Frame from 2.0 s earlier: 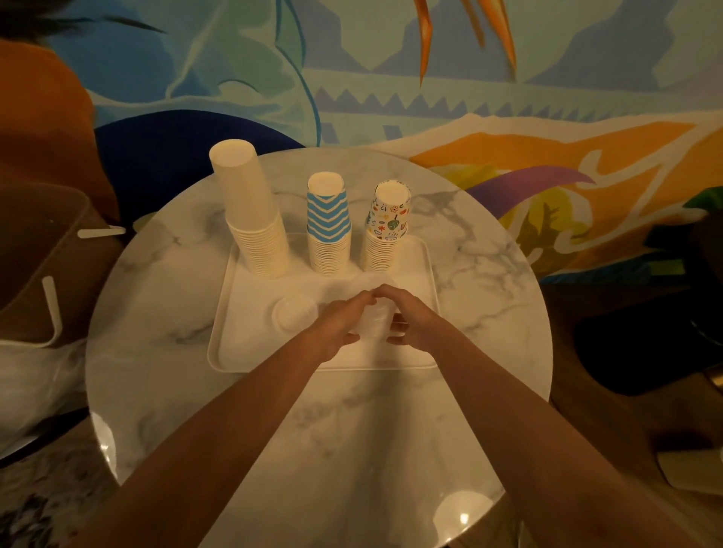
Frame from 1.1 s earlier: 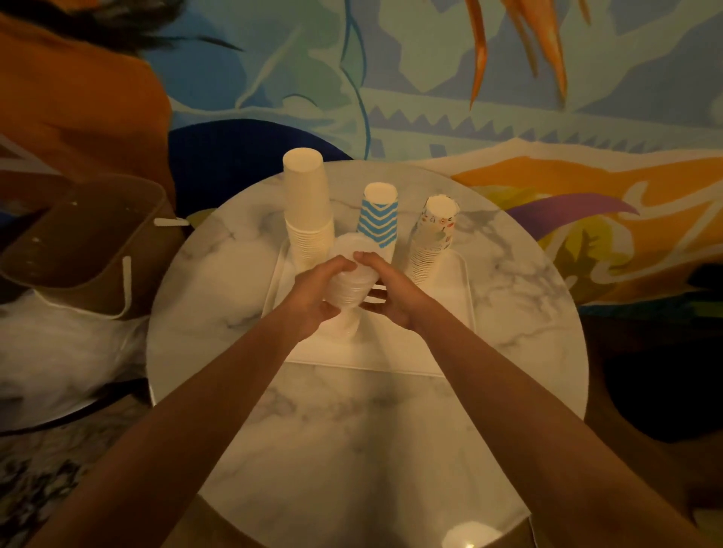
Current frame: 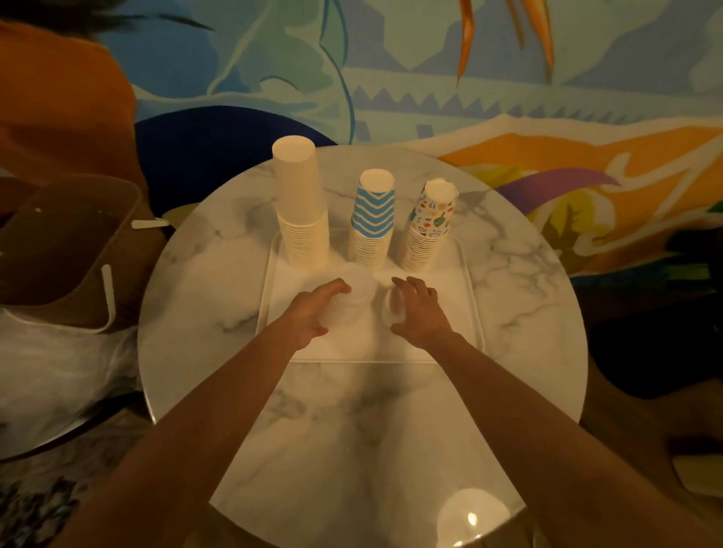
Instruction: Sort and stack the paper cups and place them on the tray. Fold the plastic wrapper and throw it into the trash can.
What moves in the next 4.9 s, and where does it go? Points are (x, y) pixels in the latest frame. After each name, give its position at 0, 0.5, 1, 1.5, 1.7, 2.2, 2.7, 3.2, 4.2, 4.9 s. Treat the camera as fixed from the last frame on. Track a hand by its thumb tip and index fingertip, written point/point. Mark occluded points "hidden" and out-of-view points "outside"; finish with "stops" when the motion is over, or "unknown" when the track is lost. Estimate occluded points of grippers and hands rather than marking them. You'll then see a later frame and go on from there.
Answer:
clear plastic wrapper: hidden hidden hidden hidden hidden hidden hidden hidden (32, 372) outside
left hand: (350, 287)/(344, 291) (348, 285)/(334, 290) (355, 278)/(326, 238) (357, 295)/(357, 258) (358, 281)/(325, 240) (335, 276)/(323, 278) (323, 265)/(309, 273) (308, 280)/(288, 271) outside outside
right hand: (389, 328)/(396, 277) (400, 302)/(419, 291) (391, 292)/(409, 275) (377, 310)/(394, 276) (382, 298)/(409, 272) (406, 301)/(412, 287) (407, 284)/(416, 273) (352, 273)/(354, 257) (96, 346)/(112, 319) outside/(11, 307)

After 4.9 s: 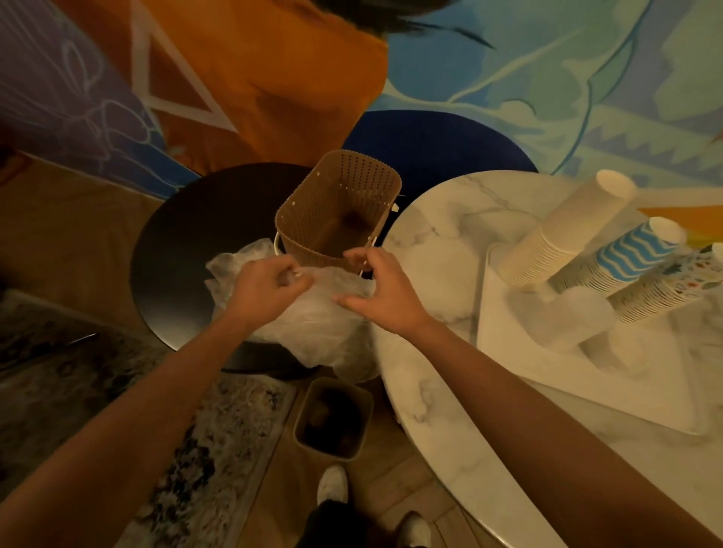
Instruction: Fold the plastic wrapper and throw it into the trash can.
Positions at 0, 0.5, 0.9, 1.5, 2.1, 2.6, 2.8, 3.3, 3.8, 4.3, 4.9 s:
clear plastic wrapper: (320, 316) (458, 303) (540, 314) (505, 314) (499, 317) (498, 328) (491, 330) (491, 319) (488, 347) (472, 415) (463, 419)
left hand: (314, 273)/(304, 283) (434, 238)/(441, 241) (520, 252)/(521, 251) (438, 206)/(439, 225) (487, 286)/(445, 264) (457, 279)/(477, 265) (461, 315)/(464, 266) (449, 294)/(439, 296) (448, 309)/(438, 308) (445, 376)/(424, 360) (479, 421)/(456, 373)
right hand: (331, 295)/(343, 257) (497, 251)/(473, 252) (598, 259)/(602, 233) (649, 261)/(619, 277) (643, 265)/(636, 271) (598, 287)/(614, 256) (571, 341)/(573, 293) (590, 316)/(598, 305) (606, 341)/(591, 342) (566, 415)/(575, 413) (525, 429)/(525, 390)

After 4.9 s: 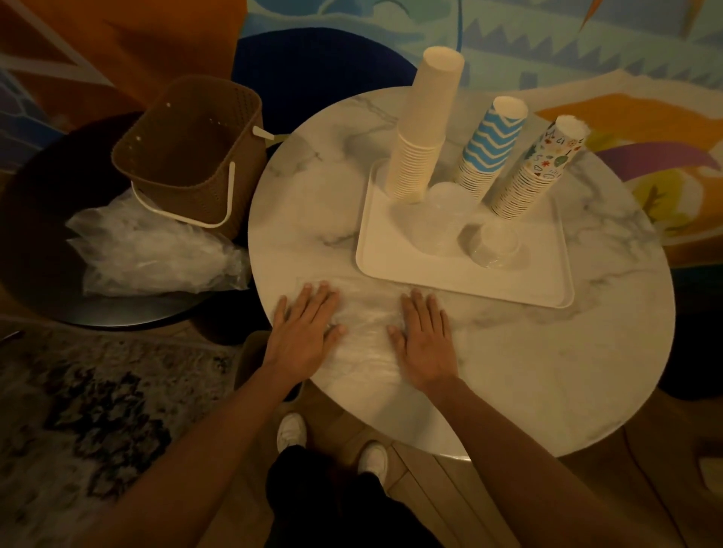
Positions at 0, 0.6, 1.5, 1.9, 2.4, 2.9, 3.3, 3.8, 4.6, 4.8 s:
clear plastic wrapper: (364, 337) (365, 353) stops
clear plastic wrapper: hidden hidden (176, 234) (247, 241) (327, 249) (347, 250) (346, 247) (350, 270) (363, 290) (368, 307)
left hand: (345, 325)/(335, 289) (189, 263)/(175, 233) (113, 208)/(118, 210) (233, 217)/(235, 215) (300, 208)/(304, 220) (333, 213)/(341, 214) (333, 251)/(302, 219) (328, 257)/(334, 259) (351, 305)/(333, 249) (352, 317)/(353, 263)
right hand: (394, 325)/(404, 294) (242, 261)/(251, 248) (152, 237)/(158, 183) (217, 239)/(230, 216) (354, 220)/(337, 229) (376, 235)/(365, 235) (363, 260)/(392, 221) (378, 256)/(364, 239) (371, 294)/(373, 279) (380, 321)/(388, 303)

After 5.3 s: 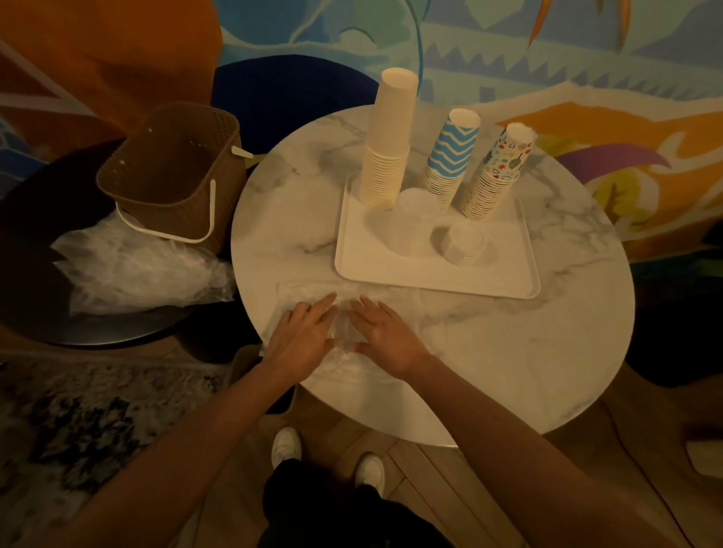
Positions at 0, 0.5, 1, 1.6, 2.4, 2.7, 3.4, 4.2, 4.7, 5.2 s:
clear plastic wrapper: (346, 328) (348, 331) (347, 345) stops
clear plastic wrapper: hidden hidden hidden hidden (126, 262) (137, 271) (267, 234) (311, 235) (304, 220) (314, 230)
left hand: (330, 354)/(331, 319) (333, 344)/(330, 302) (329, 321)/(325, 290) (198, 279)/(188, 259) (132, 283)/(116, 276) (114, 244)/(139, 264) (205, 225)/(220, 226) (258, 195)/(274, 185) (176, 176)/(200, 178) (253, 174)/(252, 187)
right hand: (353, 348)/(346, 309) (354, 350)/(359, 307) (349, 302)/(351, 290) (210, 267)/(211, 257) (158, 261)/(163, 263) (154, 288)/(158, 287) (325, 193)/(315, 220) (351, 148)/(333, 181) (354, 158)/(345, 160) (357, 155)/(355, 172)

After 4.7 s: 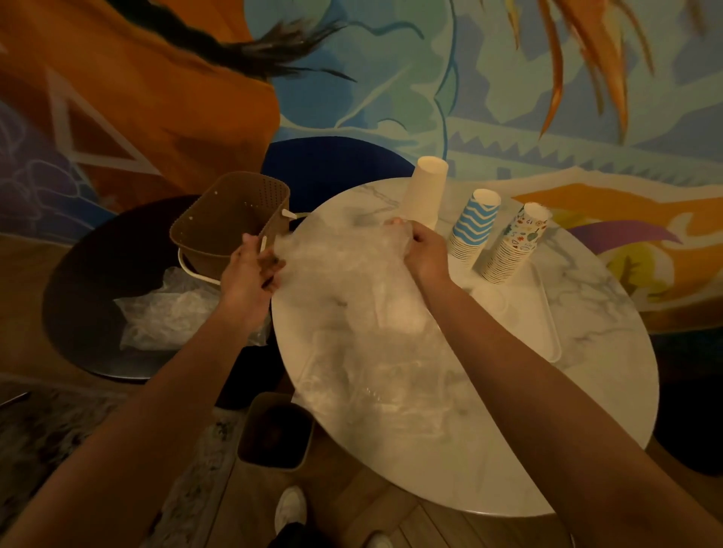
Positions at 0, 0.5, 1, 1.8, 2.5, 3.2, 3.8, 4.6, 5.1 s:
clear plastic wrapper: (348, 277) (356, 287) (358, 289) (352, 288) (366, 286) (374, 289) (376, 338) (352, 373) (368, 388)
left hand: (248, 235)/(263, 237) (311, 237)/(307, 247) (327, 259)/(338, 264) (280, 248)/(270, 249) (319, 296)/(316, 261) (320, 271)/(317, 270) (310, 318)/(306, 300) (321, 351)/(316, 317) (365, 380)/(355, 349)
right hand: (395, 228)/(387, 229) (399, 227)/(395, 240) (417, 227)/(408, 249) (420, 257)/(418, 265) (429, 294)/(427, 258) (440, 282)/(446, 274) (451, 327)/(456, 313) (372, 374)/(384, 335) (375, 385)/(391, 343)

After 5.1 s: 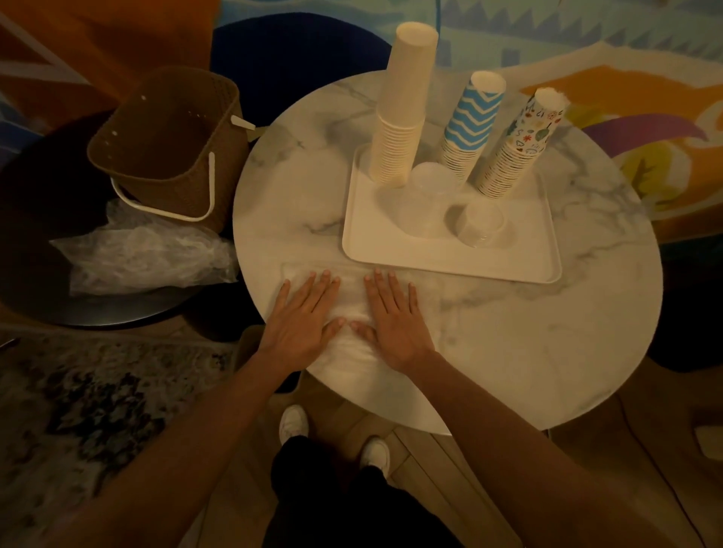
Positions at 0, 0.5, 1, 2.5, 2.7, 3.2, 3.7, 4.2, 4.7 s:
clear plastic wrapper: (352, 320) (354, 318) (356, 335) stops
clear plastic wrapper: (147, 255) (147, 255) (147, 255) (242, 231) (284, 234) (319, 199) (322, 212) (330, 196) (333, 195)
left hand: (344, 316)/(333, 282) (345, 318)/(331, 276) (191, 238)/(183, 223) (143, 180)/(152, 193) (206, 182)/(200, 178) (332, 190)/(277, 108) (219, 113)/(237, 129) (242, 106)/(258, 148) (276, 139)/(276, 148)
right hand: (354, 320)/(372, 273) (351, 320)/(367, 275) (233, 238)/(238, 222) (244, 189)/(226, 194) (310, 199)/(301, 211) (316, 148)/(298, 153) (375, 107)/(354, 109) (381, 102)/(367, 125) (391, 107)/(368, 140)

